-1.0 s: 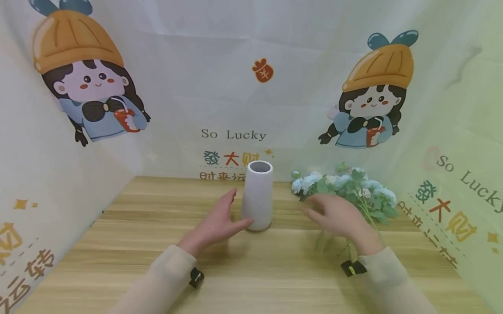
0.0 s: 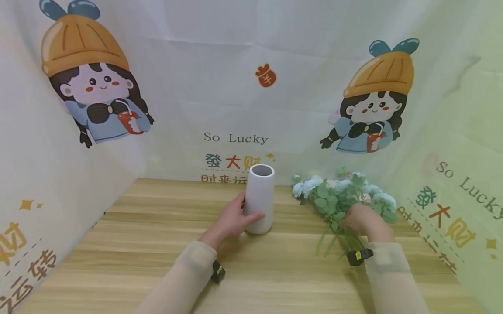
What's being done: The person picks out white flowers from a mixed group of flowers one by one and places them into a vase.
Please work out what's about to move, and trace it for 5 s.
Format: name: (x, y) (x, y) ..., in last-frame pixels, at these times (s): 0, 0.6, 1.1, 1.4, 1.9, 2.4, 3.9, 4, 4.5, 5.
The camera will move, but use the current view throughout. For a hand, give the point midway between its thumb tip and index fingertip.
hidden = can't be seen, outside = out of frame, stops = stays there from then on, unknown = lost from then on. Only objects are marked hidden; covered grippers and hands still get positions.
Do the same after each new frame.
light blue flower stem: (328, 201) (323, 200) (302, 214) stops
small white rose: hidden hidden hidden hidden hidden (343, 205) (320, 150) (318, 145) (302, 129) (333, 114)
right hand: (333, 219) (332, 216) (304, 218) (331, 215) unknown

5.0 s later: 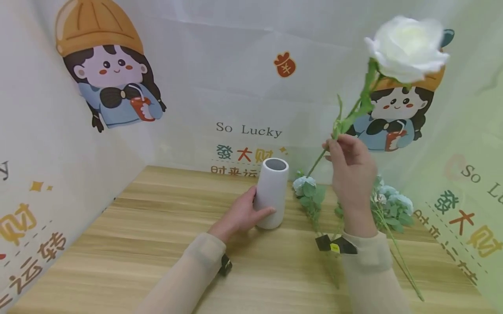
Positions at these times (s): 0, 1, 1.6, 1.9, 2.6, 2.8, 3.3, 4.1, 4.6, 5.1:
small white rose: (358, 109) (297, 138) (273, 157) (274, 154) (287, 145) (292, 148) stops
right hand: (319, 141) (278, 163) (275, 166) (269, 169) (276, 168) (281, 166) (294, 172) (348, 196) unknown

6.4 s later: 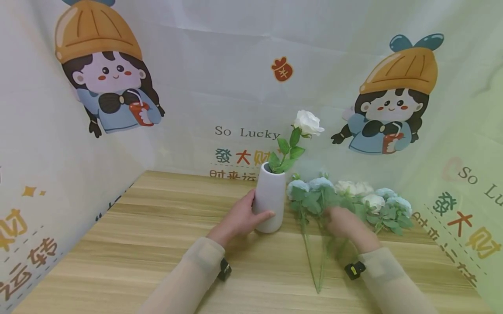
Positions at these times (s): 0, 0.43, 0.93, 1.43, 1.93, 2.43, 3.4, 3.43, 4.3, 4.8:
light blue flower stem: (303, 217) (292, 218) stops
right hand: (313, 215) (316, 213) (348, 220) (349, 223) (351, 212) (342, 222) (342, 218) (342, 217) (340, 218) (339, 223)

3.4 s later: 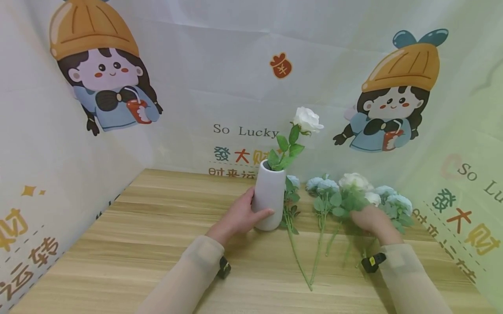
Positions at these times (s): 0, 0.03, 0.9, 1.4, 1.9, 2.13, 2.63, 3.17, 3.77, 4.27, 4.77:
right hand: (342, 215) (342, 215) (340, 216) (339, 221) (341, 219) (342, 207) (352, 202) (352, 204) (330, 221) (346, 210) (346, 200)

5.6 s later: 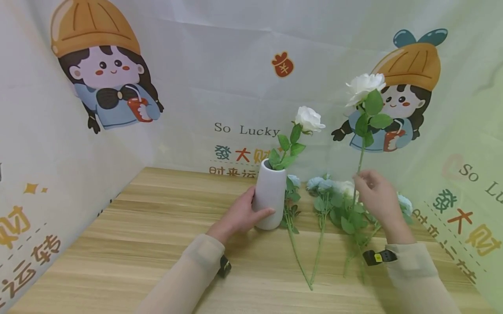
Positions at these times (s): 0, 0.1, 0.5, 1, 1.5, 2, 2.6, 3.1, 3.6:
large white rose: (364, 137) (364, 136) (352, 131) (349, 113) (374, 106) (329, 116) (286, 150) (281, 149) (286, 152)
right hand: (342, 175) (340, 174) (335, 170) (324, 153) (312, 141) (283, 151) (279, 157) (271, 164) (284, 171)

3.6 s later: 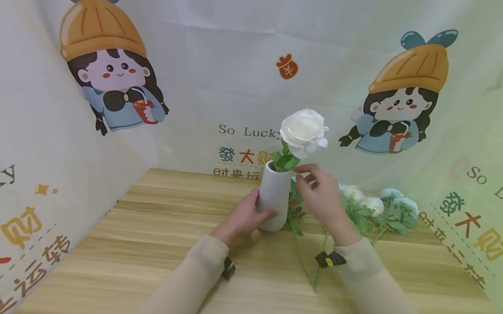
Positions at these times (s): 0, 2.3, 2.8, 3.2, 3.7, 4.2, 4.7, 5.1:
leafy white rose: (359, 216) (359, 216) (358, 216) (357, 215) (357, 215) (360, 206) (367, 192) (367, 188)
right hand: (288, 173) (355, 224) (356, 223) unknown

